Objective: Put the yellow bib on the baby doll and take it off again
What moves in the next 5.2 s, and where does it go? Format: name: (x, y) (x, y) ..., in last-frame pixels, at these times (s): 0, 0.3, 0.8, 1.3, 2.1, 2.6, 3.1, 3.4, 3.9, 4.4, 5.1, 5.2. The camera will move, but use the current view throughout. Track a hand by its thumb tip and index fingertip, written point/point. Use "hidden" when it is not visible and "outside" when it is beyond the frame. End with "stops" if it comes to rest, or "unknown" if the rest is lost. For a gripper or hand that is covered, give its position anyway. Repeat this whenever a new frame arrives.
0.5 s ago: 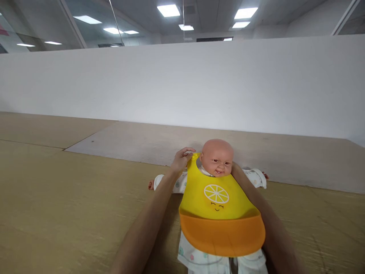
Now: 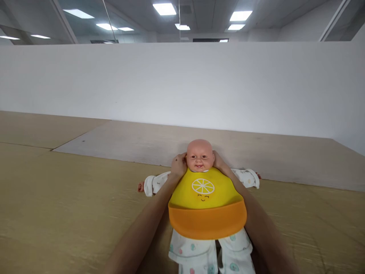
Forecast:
yellow bib with orange pocket: (205, 200) (203, 195) (204, 192) (204, 193) (204, 190) (211, 192) (208, 193) (207, 193) (203, 188) stops
baby doll in white pajamas: (208, 228) (206, 224) (207, 221) (207, 221) (207, 221) (207, 221) (207, 221) (207, 221) (207, 221) (207, 221) (198, 218) (199, 219)
left hand: (188, 163)/(191, 160) (190, 160)/(194, 155) (189, 160)/(193, 151) (188, 161)/(194, 153) (182, 182)/(184, 176) (185, 197)/(184, 199) (179, 203)/(181, 193) (175, 201)/(177, 193) (170, 202)/(175, 200) (170, 190)/(177, 186) (146, 177)/(149, 173) (144, 176)/(146, 172)

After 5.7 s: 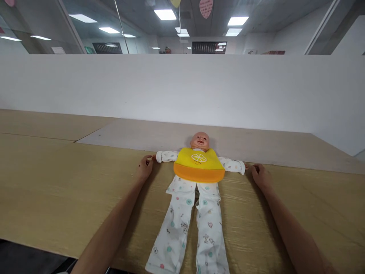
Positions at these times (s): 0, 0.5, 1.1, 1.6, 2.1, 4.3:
left hand: (151, 161)/(153, 158) (152, 162)/(155, 157) (152, 163)/(154, 158) (153, 163)/(154, 158) (155, 160)/(156, 157) (186, 137)/(188, 141)

